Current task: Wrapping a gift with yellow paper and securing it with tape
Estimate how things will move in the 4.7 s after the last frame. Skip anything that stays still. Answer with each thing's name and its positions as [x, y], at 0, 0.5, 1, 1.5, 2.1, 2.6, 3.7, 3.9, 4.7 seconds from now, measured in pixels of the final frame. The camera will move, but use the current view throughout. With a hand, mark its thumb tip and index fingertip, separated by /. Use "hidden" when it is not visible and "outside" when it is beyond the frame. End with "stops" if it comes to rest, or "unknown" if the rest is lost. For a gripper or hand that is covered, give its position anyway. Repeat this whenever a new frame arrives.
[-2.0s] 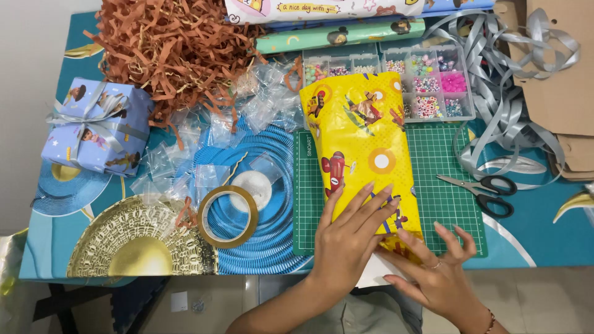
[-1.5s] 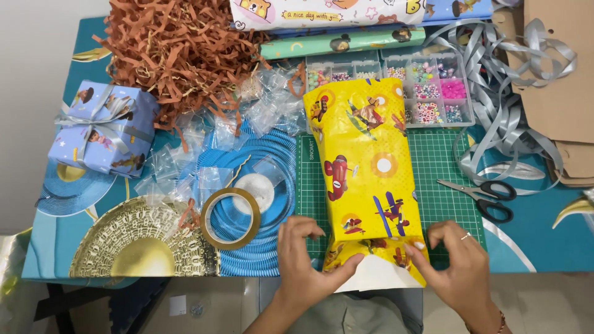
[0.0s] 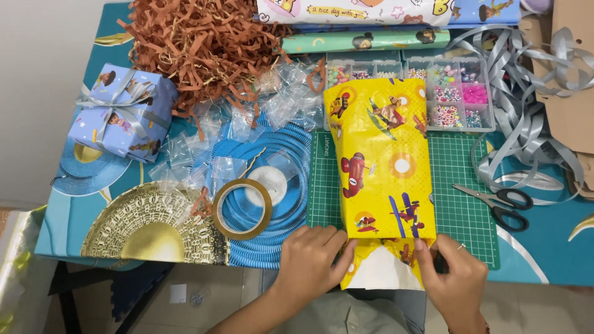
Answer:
left hand: [356, 244]/[341, 248] [350, 241]/[335, 249] [349, 255]/[330, 267] [359, 267]/[320, 265] [359, 254]/[343, 265] [369, 255]/[347, 261] [343, 266]/[359, 267] [346, 268]/[345, 267] [350, 272]/[334, 253]
right hand: [412, 249]/[430, 253] [413, 247]/[427, 260] [410, 247]/[426, 259] [419, 261]/[440, 279] [397, 256]/[411, 272] [391, 254]/[403, 266] [430, 291]/[416, 275] [427, 284]/[419, 269] [450, 270]/[461, 273]

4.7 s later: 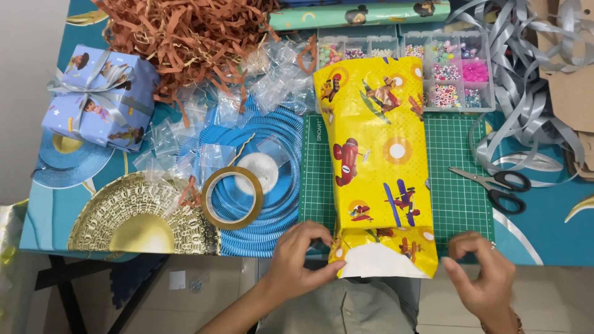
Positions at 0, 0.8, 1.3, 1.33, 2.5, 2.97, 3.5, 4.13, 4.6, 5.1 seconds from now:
left hand: [344, 261]/[328, 242] [352, 239]/[337, 246] [378, 232]/[365, 222] [377, 232]/[364, 222] [382, 229]/[377, 230] [381, 246]/[364, 242] [370, 238]/[362, 230] [358, 222]/[351, 218] [369, 238]/[356, 226] [397, 269]/[368, 207]
right hand: [446, 256]/[457, 259] [407, 234]/[398, 230] [397, 237]/[386, 232] [397, 238]/[386, 231] [398, 236]/[397, 217] [399, 238]/[397, 223] [401, 233]/[399, 231] [391, 226]/[405, 213] [388, 216]/[389, 194] [388, 215]/[406, 179]

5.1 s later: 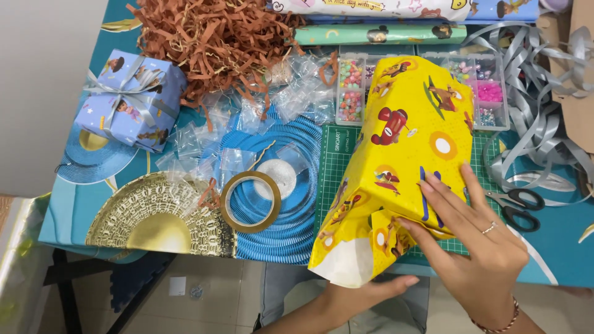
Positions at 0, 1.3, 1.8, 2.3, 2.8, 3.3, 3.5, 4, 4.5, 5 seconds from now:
gift box in yellow airplane-print paper: [408, 160] [400, 168] [396, 166] [394, 166] [394, 168] [394, 167] [392, 170] [384, 167] stops
left hand: [412, 277]/[384, 215] [422, 214]/[427, 185] [423, 225]/[407, 205] [386, 245]/[403, 249] [364, 256]/[385, 233] [345, 261]/[361, 248] [343, 270]/[353, 256] [344, 246]/[300, 220] [337, 228]/[311, 235] [336, 228]/[319, 238]
right hand: [406, 222]/[427, 187] [394, 233]/[408, 195] [413, 230]/[407, 196] [411, 230]/[404, 198] [408, 233]/[403, 200] [404, 234]/[399, 202] [403, 236]/[399, 204] [385, 242]/[382, 215] [353, 234]/[356, 213] [345, 228]/[351, 210]

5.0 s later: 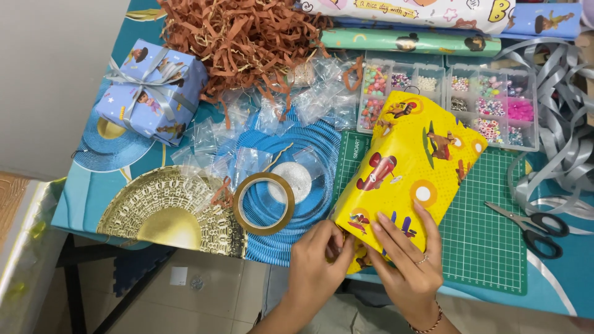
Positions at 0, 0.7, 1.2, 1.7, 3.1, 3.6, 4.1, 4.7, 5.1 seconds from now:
gift box in yellow airplane-print paper: [408, 179] [408, 179] [406, 179] [409, 180] [432, 181] [437, 180] [437, 177] [437, 175] [425, 185]
left hand: [353, 239]/[336, 248] [338, 248]/[325, 259] [358, 250]/[348, 237] [357, 255]/[355, 245] [382, 270]/[386, 278] [381, 276]/[386, 295] [377, 280]/[381, 297] [382, 287]/[389, 307] [374, 309]/[360, 289]
right hand: [365, 241]/[373, 224] [359, 239]/[374, 227] [361, 238]/[367, 226] [368, 237]/[373, 227] [394, 240]/[421, 224] [399, 237]/[423, 223] [397, 237]/[419, 223] [400, 236]/[418, 221] [393, 241]/[410, 227]

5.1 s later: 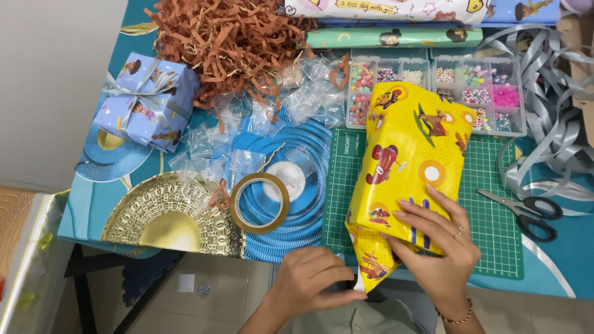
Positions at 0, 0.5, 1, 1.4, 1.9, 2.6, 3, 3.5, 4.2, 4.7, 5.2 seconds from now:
gift box in yellow airplane-print paper: [411, 173] [416, 165] [418, 156] [418, 154] [419, 152] [422, 145] [419, 146] [425, 145] [406, 152] [402, 158] [392, 166]
left hand: [367, 297]/[354, 278] [386, 238]/[401, 240] [396, 230]/[410, 228] [397, 217]/[412, 216] [393, 210]/[412, 206] [396, 215]/[403, 216] [400, 215]/[400, 207] [417, 208]/[392, 142] [392, 216]/[381, 189] [384, 227]/[369, 205] [379, 237]/[360, 218]
right hand: [384, 230]/[399, 215] [403, 224]/[419, 190] [431, 222]/[431, 181] [421, 218]/[429, 207] [423, 219]/[424, 215] [425, 221]/[431, 215] [422, 212]/[426, 209] [447, 208]/[461, 195] [432, 226]/[465, 192] [449, 231]/[469, 187] [444, 230]/[458, 199]

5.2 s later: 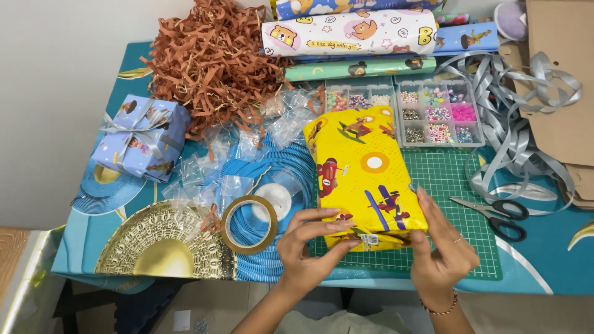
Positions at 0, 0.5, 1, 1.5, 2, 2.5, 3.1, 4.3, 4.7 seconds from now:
gift box in yellow airplane-print paper: [363, 177] [371, 175] [378, 182] [405, 172] [415, 157] [411, 165] [377, 183] [380, 187] [382, 190]
left hand: [356, 243]/[336, 225] [362, 245]/[351, 223] [364, 254]/[369, 230] [415, 269]/[397, 223] [391, 245]/[390, 215] [368, 258]/[360, 217] [369, 252]/[374, 246] [375, 274]/[367, 270] [375, 274]/[370, 268]
right hand: [415, 232]/[425, 203] [393, 259]/[404, 225] [392, 250]/[393, 232] [459, 236]/[460, 214] [445, 234]/[454, 214] [437, 239]/[446, 223] [373, 260]/[372, 259] [384, 273]/[381, 260] [412, 249]/[390, 266]

